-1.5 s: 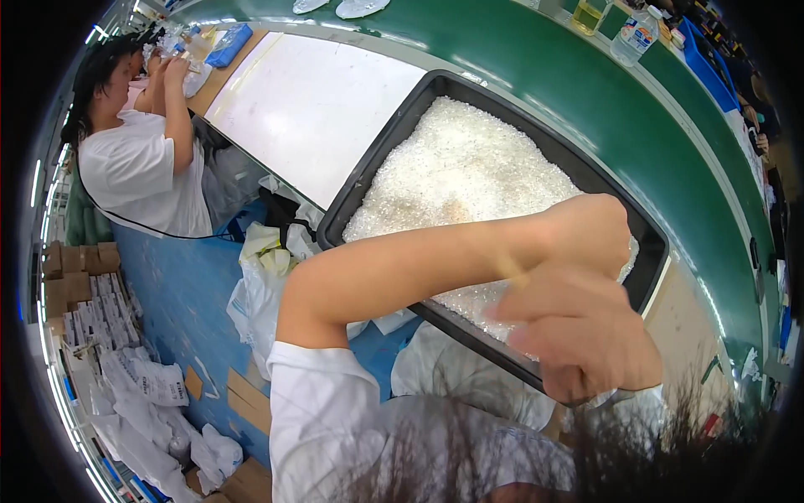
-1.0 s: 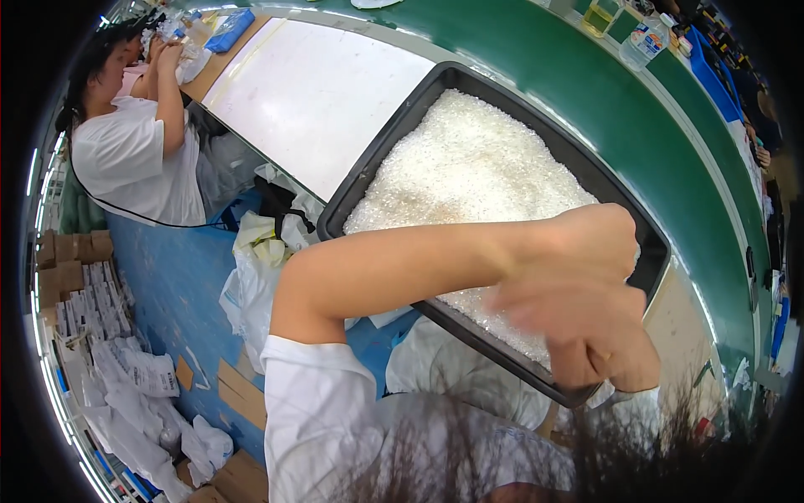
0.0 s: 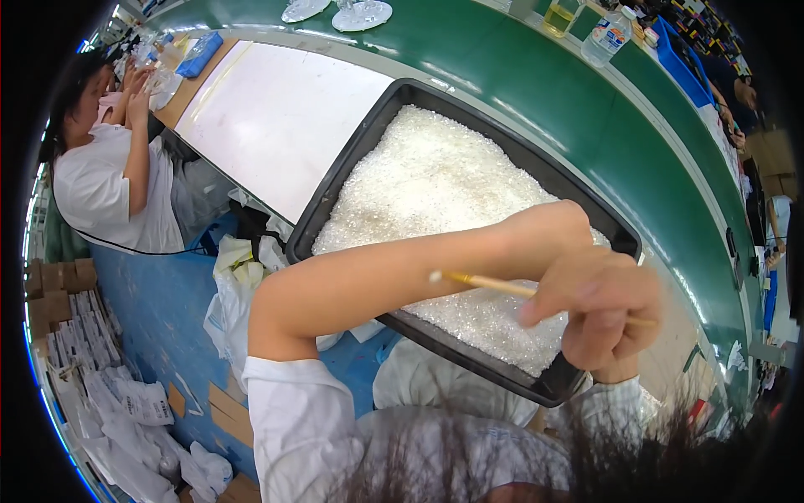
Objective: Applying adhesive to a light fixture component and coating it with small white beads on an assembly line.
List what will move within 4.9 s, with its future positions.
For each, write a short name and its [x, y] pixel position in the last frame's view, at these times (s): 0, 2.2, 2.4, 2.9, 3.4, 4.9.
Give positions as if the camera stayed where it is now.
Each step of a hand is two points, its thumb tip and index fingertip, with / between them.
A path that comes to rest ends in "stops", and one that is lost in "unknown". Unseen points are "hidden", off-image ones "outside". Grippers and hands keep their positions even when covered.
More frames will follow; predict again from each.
thin wooden glue brush: [534, 293] [686, 249] [676, 256] [694, 238] [664, 193] [577, 277]
clear cross ornament with round base: [361, 15] [361, 15] [361, 15] [361, 15] [361, 15] [393, 161]
left hand: [560, 267]/[545, 263] [549, 307]/[569, 296] [555, 331]/[577, 318] [539, 325]/[563, 316] [533, 301]/[548, 288] [428, 141]/[437, 115]
right hand: [609, 323]/[586, 292] [712, 227]/[708, 222] [691, 213]/[690, 202] [688, 206]/[666, 183] [661, 167]/[648, 156] [583, 293]/[567, 292]

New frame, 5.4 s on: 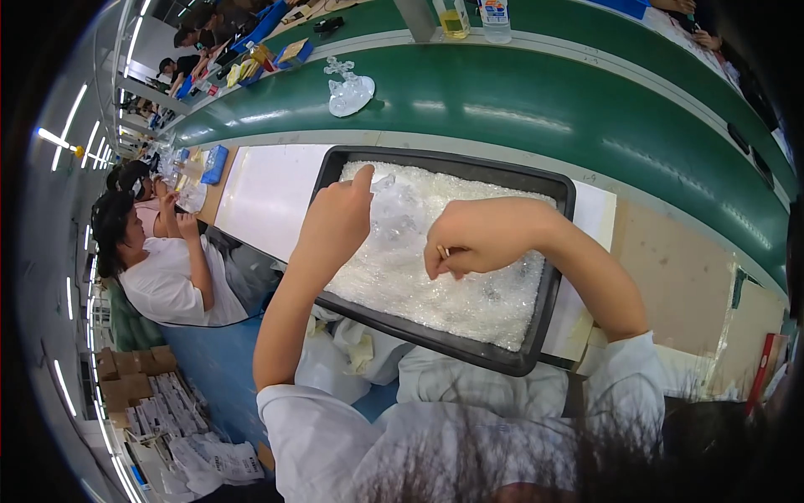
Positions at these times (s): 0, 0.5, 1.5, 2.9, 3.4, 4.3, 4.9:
thin wooden glue brush: [446, 255] [456, 242] [471, 220] [500, 220] [520, 207] [539, 195] [539, 188]
clear cross ornament with round base: [394, 214] [408, 221] [437, 229] [455, 234] [473, 234] stops
clear cross ornament with round base: [349, 92] [349, 92] [349, 92] [349, 92] [349, 92] [349, 92] [466, 74]
left hand: [366, 197]/[368, 172] [385, 201]/[392, 175] [423, 214]/[444, 203] [451, 216]/[428, 217] [468, 242]/[469, 223] [442, 122]/[445, 99] [451, 49]/[435, 41]
right hand: [450, 269]/[443, 275] [461, 255]/[452, 258] [480, 220]/[469, 227] [493, 226]/[492, 230] [514, 208]/[508, 215] [523, 193]/[522, 198] [528, 185]/[527, 193]

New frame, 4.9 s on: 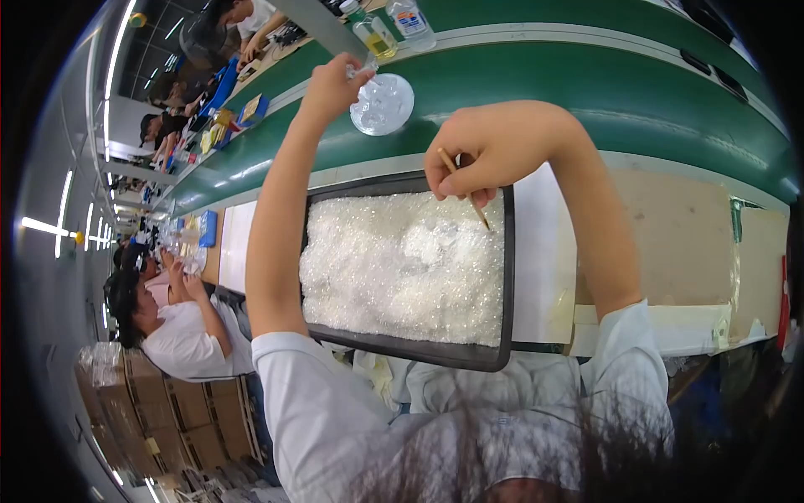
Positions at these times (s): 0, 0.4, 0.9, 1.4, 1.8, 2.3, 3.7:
thin wooden glue brush: [464, 187] [457, 198] [461, 199] [458, 196] [458, 196] [454, 217] hidden
clear cross ornament with round base: [379, 101] [324, 204] [363, 242] [363, 241] [363, 238] [357, 242] [376, 251]
left hand: [374, 76]/[359, 73] [274, 194]/[274, 200] [325, 221]/[310, 218] [324, 236]/[363, 220] [322, 239]/[360, 218] [315, 268]/[331, 234] [338, 242]/[347, 227]
right hand: [450, 189]/[455, 195] [442, 199]/[448, 204] [444, 197]/[450, 203] [443, 196]/[450, 200] [445, 196]/[450, 202] [444, 223]/[449, 229] [425, 323]/[411, 329]

